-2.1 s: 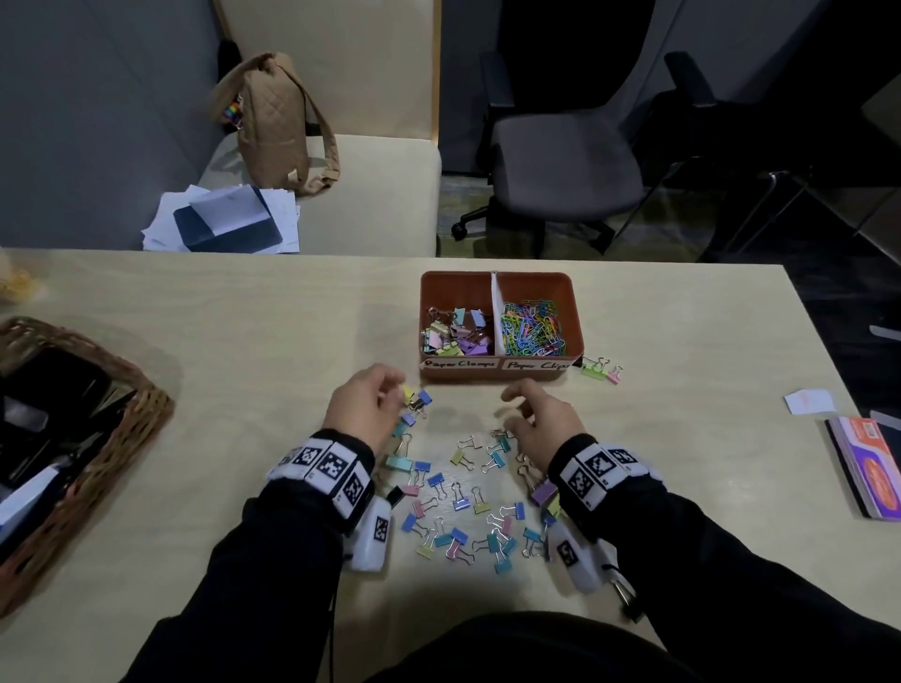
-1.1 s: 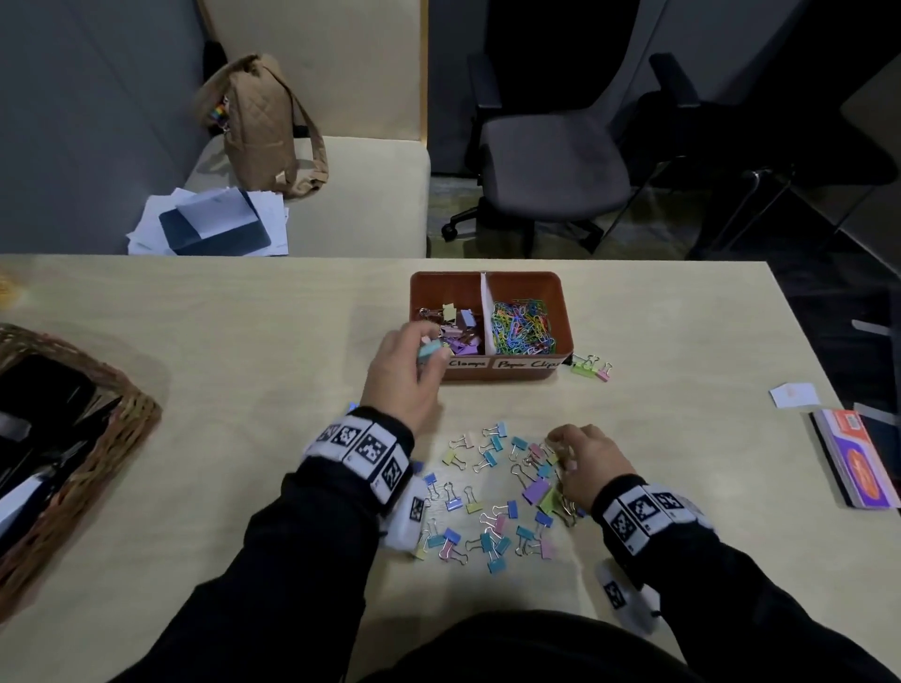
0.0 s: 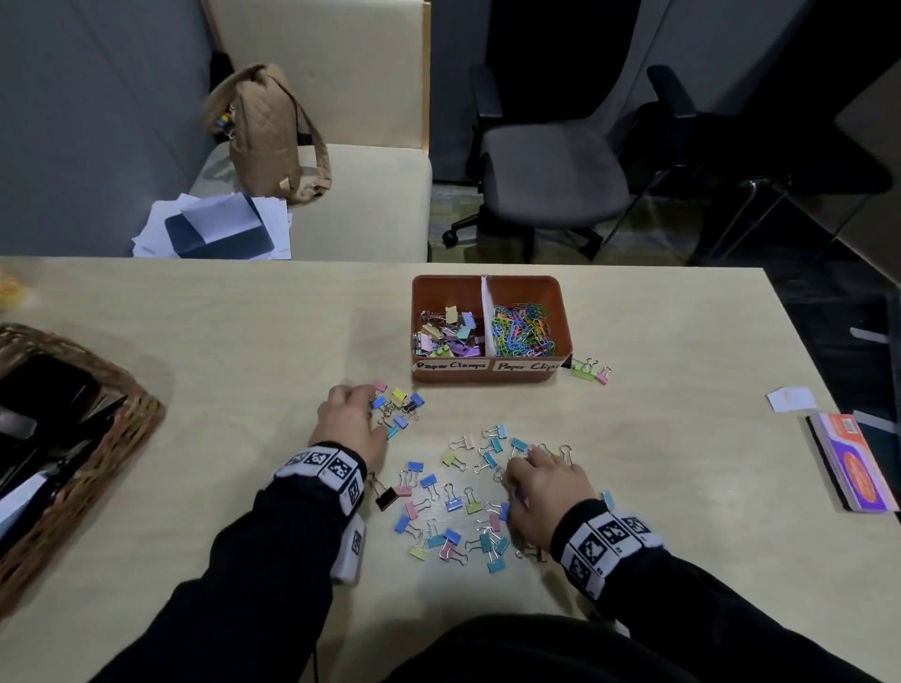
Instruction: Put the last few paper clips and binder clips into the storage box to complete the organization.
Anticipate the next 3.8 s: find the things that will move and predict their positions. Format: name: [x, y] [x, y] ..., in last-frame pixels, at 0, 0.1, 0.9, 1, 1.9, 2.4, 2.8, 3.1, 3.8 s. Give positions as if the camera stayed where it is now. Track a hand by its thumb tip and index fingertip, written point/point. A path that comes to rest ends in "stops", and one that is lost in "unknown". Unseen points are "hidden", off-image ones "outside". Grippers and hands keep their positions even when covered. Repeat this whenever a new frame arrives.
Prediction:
large purple binder clip: [520, 497] [506, 461] [469, 315] stops
black binder clip: [566, 363] [566, 363] [566, 363] [566, 363] [566, 363] [566, 363] [566, 363] [566, 363] [568, 383]
small blue binder clip: hidden hidden hidden hidden [382, 456] [412, 357] hidden hidden hidden
left hand: [378, 425]/[372, 388] [387, 426]/[379, 385] [399, 441]/[403, 418] [398, 443]/[402, 426] [402, 461]/[396, 459] [429, 359]/[428, 358] [427, 341]/[433, 331] [441, 389]/[448, 389] [428, 453]/[434, 457]
right hand: [510, 491]/[506, 474] [498, 460]/[494, 450] [440, 454]/[396, 400] [445, 456]/[398, 399] [494, 433]/[471, 430] [473, 385]/[481, 376] [483, 334]/[472, 311] [605, 360]/[596, 346] [583, 397]/[563, 374]

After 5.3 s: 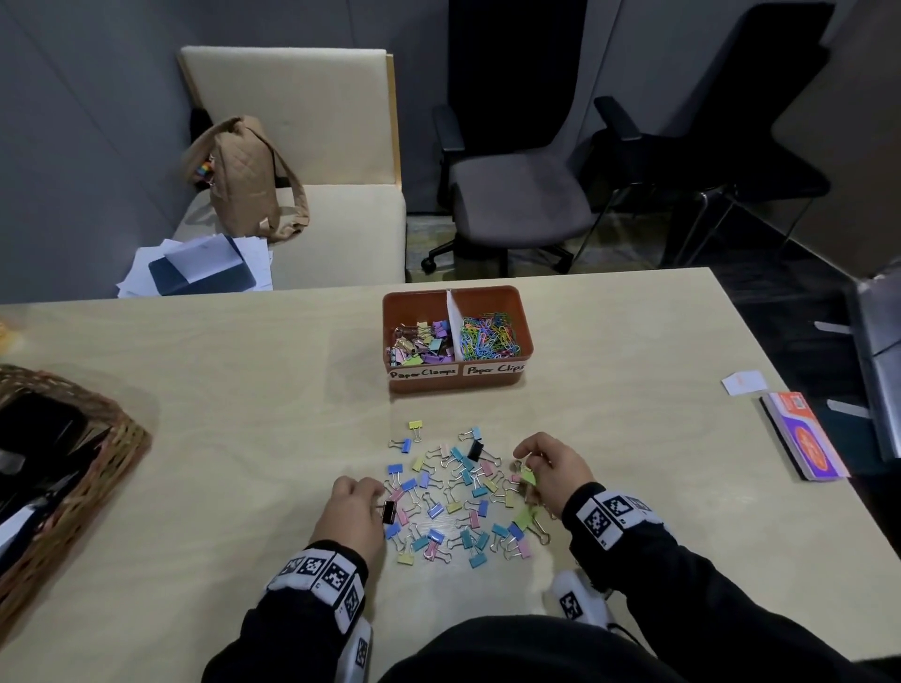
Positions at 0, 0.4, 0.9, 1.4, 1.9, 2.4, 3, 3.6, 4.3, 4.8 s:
lime green binder clip: [528, 476] [477, 416] [406, 349] stops
left hand: [369, 502]/[381, 485] [395, 509]/[395, 502] [383, 525]/[388, 516] [411, 337]/[420, 324] [407, 499]/[404, 462] [406, 516]/[409, 512] [403, 528]/[404, 525] [398, 524]/[399, 531] [401, 533]/[405, 531] [406, 519]/[410, 508]
right hand: [540, 458]/[519, 462] [488, 416]/[475, 404] [473, 410]/[465, 401] [527, 507]/[515, 503] [514, 514]/[506, 512] [475, 541]/[458, 520] [477, 546]/[461, 531] [484, 552]/[456, 519] [475, 536]/[460, 519] [479, 531]/[460, 516]

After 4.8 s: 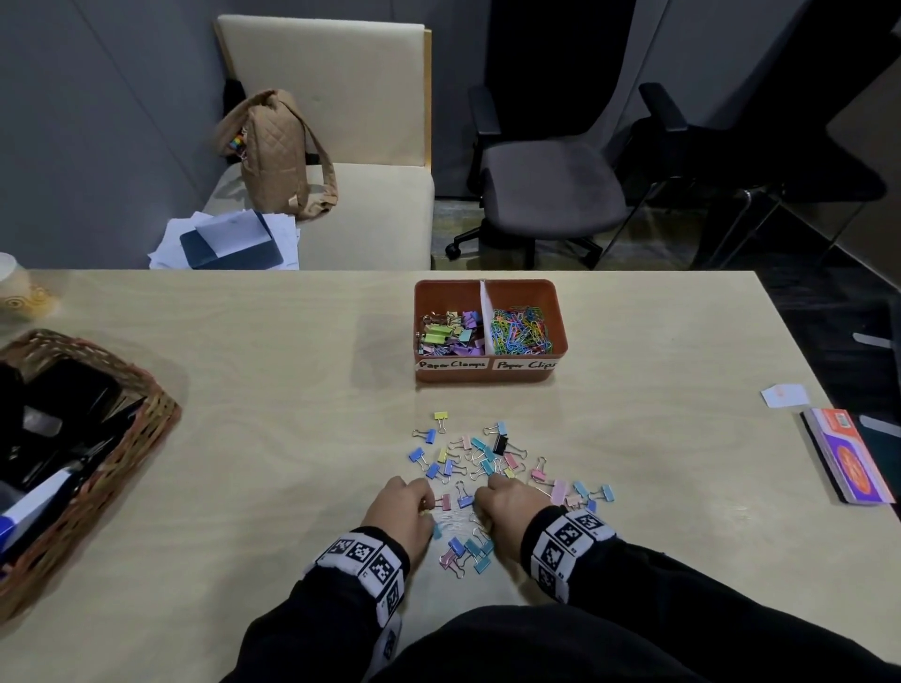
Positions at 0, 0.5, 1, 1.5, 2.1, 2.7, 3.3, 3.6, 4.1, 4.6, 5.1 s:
small blue binder clip: hidden hidden hidden [416, 501] [423, 496] [427, 517] [424, 522] hidden hidden hidden hidden
left hand: [428, 509]/[431, 499] [418, 503]/[428, 493] [419, 507]/[421, 501] [418, 513]/[414, 504] [424, 516]/[414, 504] [438, 519]/[439, 495] [421, 519]/[420, 499] [425, 519]/[420, 514] [446, 341]/[435, 336] [460, 460]/[463, 450] [456, 539]/[465, 517]
right hand: [500, 527]/[481, 511] [485, 434]/[472, 435] [473, 356]/[457, 344] [477, 532]/[466, 525] [485, 521]/[470, 513] [499, 461]/[482, 461] [475, 315]/[453, 293] [513, 367]/[505, 357] [529, 526]/[519, 506] [539, 560]/[510, 538] [527, 545]/[502, 529]

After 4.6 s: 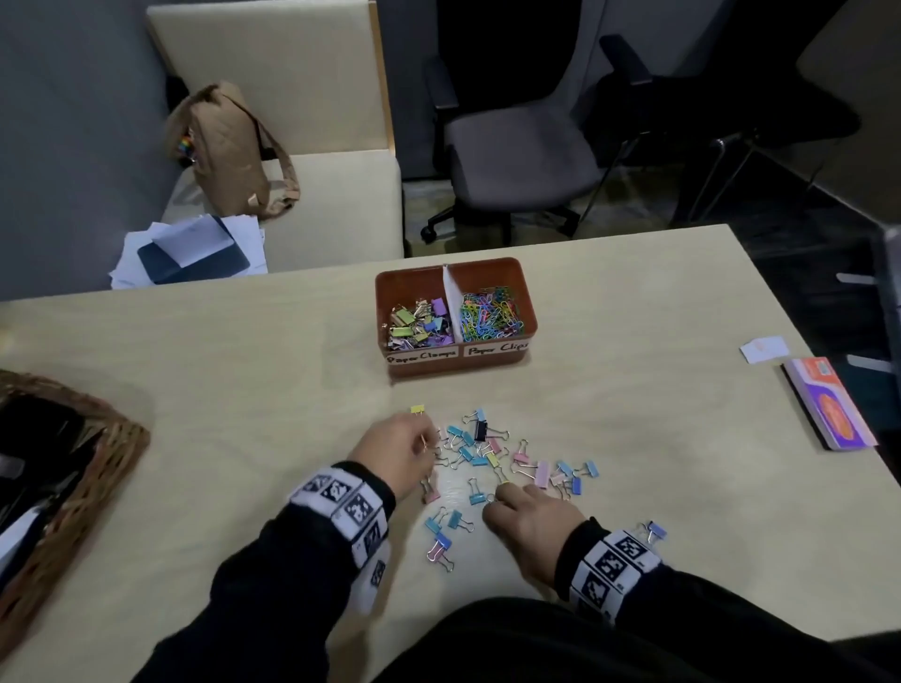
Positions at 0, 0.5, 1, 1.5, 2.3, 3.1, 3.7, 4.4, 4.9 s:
left hand: [437, 454]/[438, 444] [443, 532]/[451, 509] [444, 528]/[442, 520] [439, 528]/[446, 496] [429, 529]/[436, 511] [409, 369]/[409, 368] [416, 427]/[420, 407] [421, 468]/[418, 457] [413, 463]/[419, 455]
right hand: [528, 542]/[498, 524] [516, 529]/[490, 515] [519, 541]/[498, 530] [512, 536]/[491, 520] [501, 531]/[486, 519] [452, 376]/[451, 371] [464, 412]/[449, 406] [482, 459]/[468, 441] [485, 451]/[468, 432]

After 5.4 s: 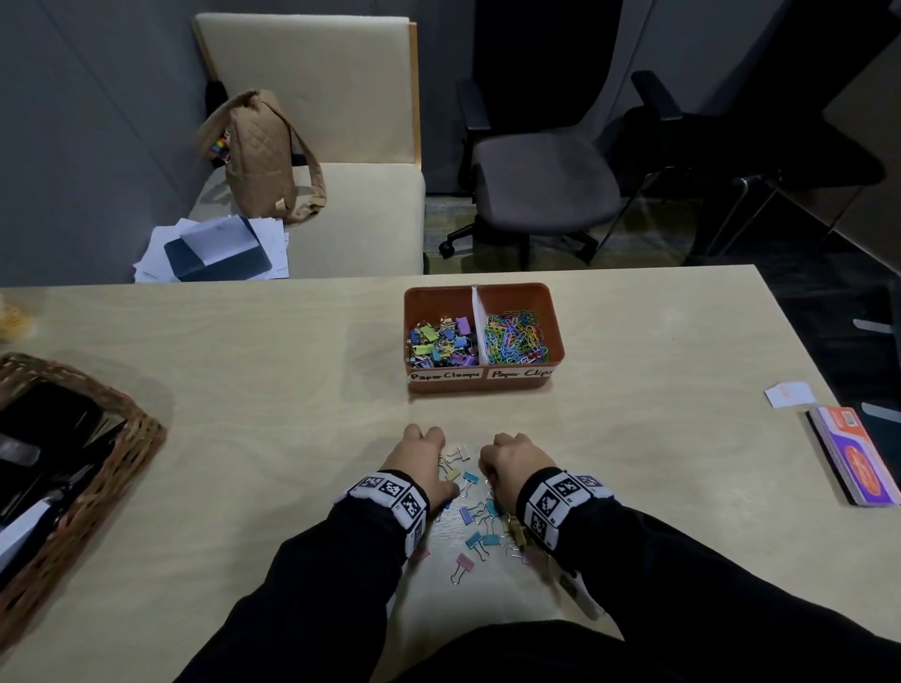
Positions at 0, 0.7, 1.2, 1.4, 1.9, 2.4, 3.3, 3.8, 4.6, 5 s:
left hand: [456, 488]/[441, 447] [425, 468]/[433, 466] [424, 323]/[440, 316] [409, 361]/[426, 347] [425, 554]/[434, 475] [455, 510]/[443, 477] [433, 499]/[436, 486] [425, 497]/[432, 483] [407, 496]/[427, 469] [423, 522]/[419, 497]
right hand: [496, 474]/[486, 466] [503, 490]/[483, 473] [499, 493]/[478, 471] [494, 473]/[482, 467] [455, 381]/[436, 351] [481, 484]/[461, 474] [481, 493]/[460, 478] [485, 476]/[474, 461] [481, 550]/[446, 522] [484, 527]/[465, 522]

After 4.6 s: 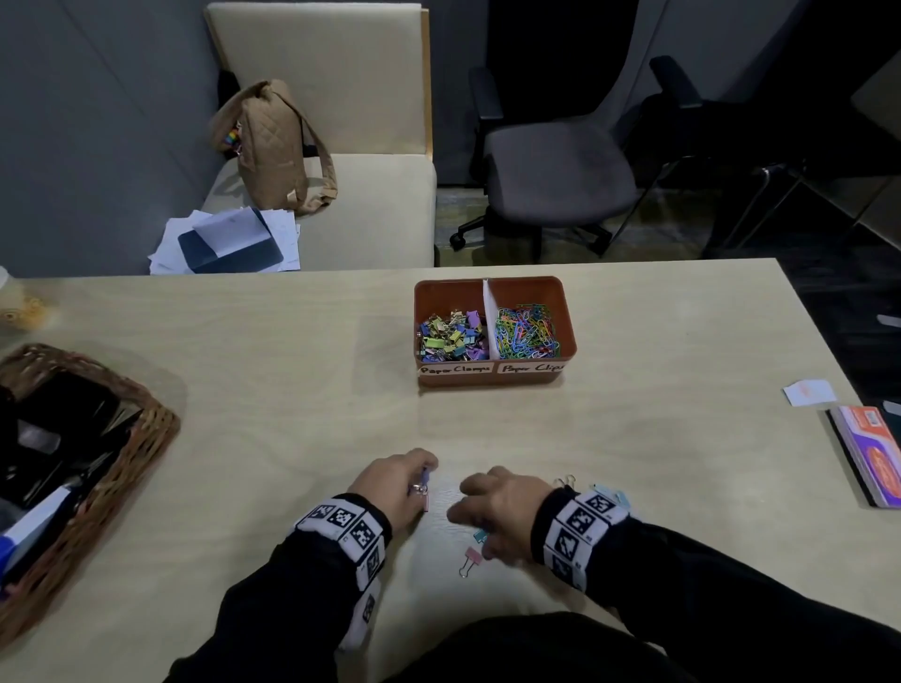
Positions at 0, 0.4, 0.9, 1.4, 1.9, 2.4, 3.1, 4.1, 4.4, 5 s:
black binder clip: hidden hidden hidden hidden hidden [538, 496] [528, 479] [528, 479] [528, 479] hidden
large olive green binder clip: [550, 530] [550, 530] [550, 530] [550, 530] [550, 530] hidden hidden hidden [488, 390] [434, 344]
left hand: [416, 489]/[436, 463] [432, 515]/[428, 491] [431, 474]/[426, 470] [441, 355]/[444, 329] [468, 571]/[474, 529] [476, 557]/[502, 528] [493, 538]/[493, 513] [482, 525]/[484, 507] [460, 528]/[468, 518] [472, 533]/[469, 507]
right hand: [489, 544]/[455, 515] [493, 522]/[474, 516] [492, 514]/[475, 511] [488, 469]/[473, 470] [486, 352]/[466, 340] [535, 568]/[526, 520] [554, 548]/[531, 532] [547, 490]/[525, 477] [501, 392]/[480, 372] [521, 498]/[509, 489]

